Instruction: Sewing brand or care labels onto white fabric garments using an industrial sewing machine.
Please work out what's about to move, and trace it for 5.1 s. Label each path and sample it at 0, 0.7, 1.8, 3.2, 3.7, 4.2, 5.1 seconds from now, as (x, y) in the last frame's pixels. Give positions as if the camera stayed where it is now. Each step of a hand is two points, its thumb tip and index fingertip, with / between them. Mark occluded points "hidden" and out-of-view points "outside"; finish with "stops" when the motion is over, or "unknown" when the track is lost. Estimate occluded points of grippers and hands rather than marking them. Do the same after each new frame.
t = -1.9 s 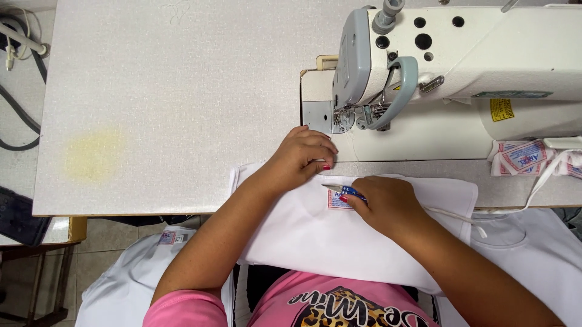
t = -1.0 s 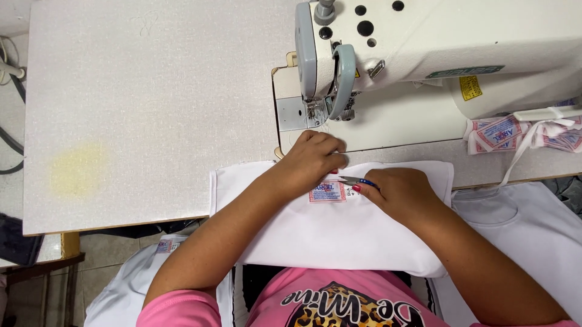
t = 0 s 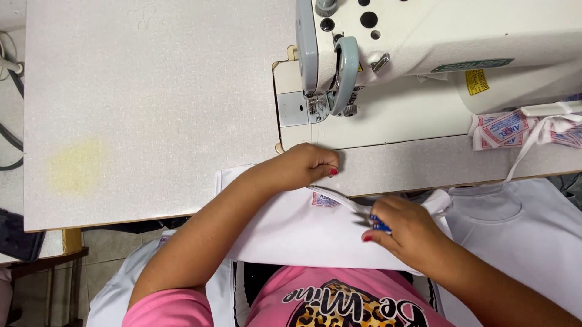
blue thread snips: (376, 222) (342, 184) (425, 124) stops
white sleeveless garment: (323, 232) (330, 232) (328, 230) (301, 284) outside outside outside
left hand: (332, 172)/(324, 175) (319, 166)/(318, 170) (234, 239)/(222, 224) (145, 306)/(147, 295) unknown
right hand: (362, 237)/(379, 227) (350, 179)/(360, 203) (420, 228)/(417, 217) (444, 284)/(446, 272) unknown

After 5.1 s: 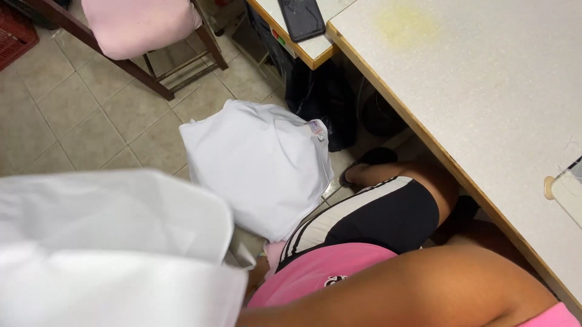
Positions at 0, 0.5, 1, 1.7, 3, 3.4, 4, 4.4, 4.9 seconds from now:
white sleeveless garment: (114, 259) (264, 163) (309, 165) (301, 114) stops
white sleeveless garment: outside outside outside outside outside (482, 216) (580, 265) (532, 245) (532, 242)
right hand: (238, 320)/(217, 320) (329, 191)/(327, 192) outside outside unknown

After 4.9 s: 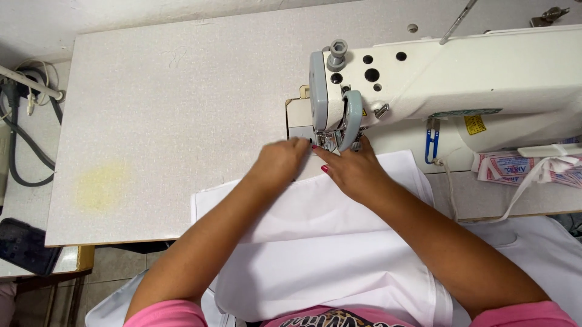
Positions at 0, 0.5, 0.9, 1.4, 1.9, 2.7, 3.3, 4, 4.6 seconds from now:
white sleeveless garment: (323, 236) (324, 223) (318, 219) (321, 206) (327, 207) (311, 212) stops
red and blue brand label: hidden hidden hidden hidden (529, 163) (327, 222) (323, 223) (306, 176) (307, 158)
left hand: (301, 152)/(302, 151) (229, 154)/(221, 127) (291, 163)/(279, 133) (360, 282)/(371, 256) (373, 278)/(380, 263) (325, 216)/(312, 218) (323, 216)/(324, 208) (312, 169)/(312, 170) (305, 142)/(302, 138)
right hand: (328, 166)/(316, 149) (353, 193)/(347, 178) (341, 176)/(350, 147) (451, 183)/(448, 175) (534, 180)/(526, 167) (338, 218)/(357, 208) (332, 219)/(331, 205) (355, 182)/(348, 176) (337, 171)/(322, 165)

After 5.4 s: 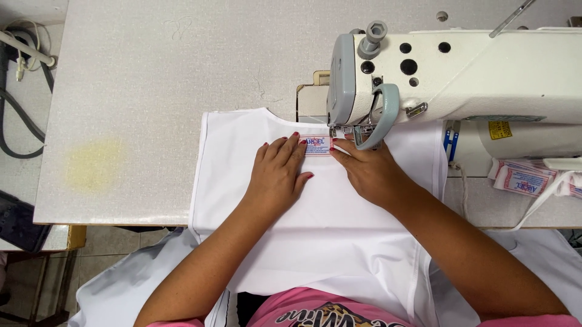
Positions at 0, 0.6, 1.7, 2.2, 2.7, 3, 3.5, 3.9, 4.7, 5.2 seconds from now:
small white care label: hidden hidden (432, 156) (358, 220) (347, 216) (348, 223) (343, 219) (345, 208) (340, 143) (340, 145)
left hand: (311, 171)/(304, 144) (311, 169)/(305, 140) (348, 231)/(353, 224) (357, 224)/(353, 220) (346, 219)/(336, 212) (347, 222)/(345, 217) (341, 216)/(339, 213) (341, 204)/(337, 205) (332, 168)/(332, 147) (329, 170)/(331, 150)
right hand: (346, 163)/(331, 150) (350, 159)/(335, 147) (455, 164)/(455, 153) (374, 217)/(368, 206) (352, 215)/(348, 206) (354, 217)/(350, 216) (351, 223)/(350, 218) (357, 205)/(355, 196) (341, 138)/(350, 133) (438, 152)/(441, 144)

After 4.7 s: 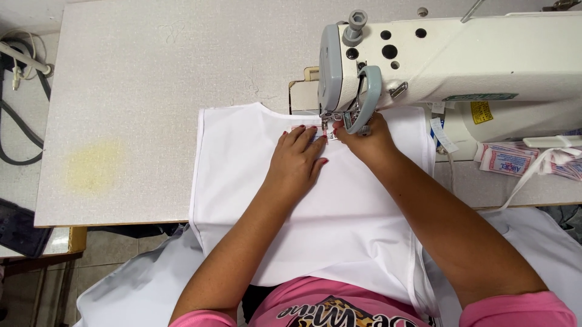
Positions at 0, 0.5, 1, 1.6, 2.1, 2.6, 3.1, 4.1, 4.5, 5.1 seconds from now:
white sleeveless garment: (314, 198) (310, 199) (313, 196) (312, 195) (311, 186) (310, 187) (312, 198) (307, 199) (307, 197) (350, 205)
red and blue brand label: (308, 132) (307, 133) (308, 131) (308, 127) (305, 113) (305, 117) (308, 130) (306, 131) (306, 130) (347, 148)
small white care label: (332, 134) (332, 133) (332, 133) (332, 133) (332, 133) (332, 133) (332, 133) (332, 133) (332, 133) (376, 148)
left hand: (325, 158)/(324, 138) (323, 160)/(324, 141) (323, 160)/(323, 141) (322, 156)/(320, 131) (319, 144)/(319, 122) (320, 148)/(319, 126) (320, 159)/(319, 137) (320, 160)/(321, 139) (319, 160)/(325, 139) (361, 179)/(365, 155)
right hand: (333, 130)/(341, 125) (424, 135)/(425, 128) (527, 152)/(558, 132) (536, 154)/(561, 136) (540, 156)/(562, 136) (548, 156)/(535, 145) (552, 159)/(545, 144) (578, 136)/(556, 122) unknown

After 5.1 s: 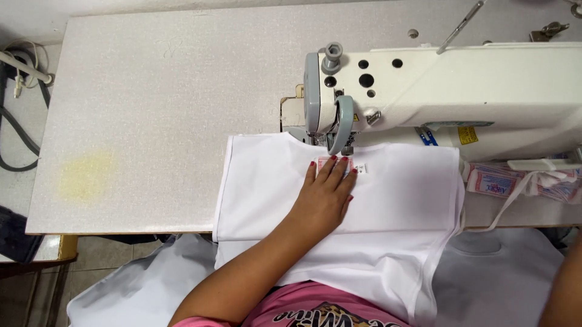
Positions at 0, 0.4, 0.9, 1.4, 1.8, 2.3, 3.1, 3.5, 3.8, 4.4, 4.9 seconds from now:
white sleeveless garment: (336, 223) (339, 222) (330, 218) (329, 216) (329, 215) (330, 215) (331, 214) (328, 216) (327, 215) (328, 217) (332, 207)
red and blue brand label: (335, 165) (334, 170) (331, 169) (331, 168) (332, 167) (332, 166) (332, 167) (330, 168) (331, 168) (329, 168) (328, 148)
left hand: (347, 196)/(353, 173) (308, 172)/(311, 159) (312, 167)/(320, 168) (315, 159)/(322, 160) (318, 161)/(321, 162) (318, 160)/(319, 161) (313, 160)/(318, 163) (303, 182)/(316, 169) (302, 183)/(315, 170) (304, 181)/(315, 166) (304, 165)/(315, 150)

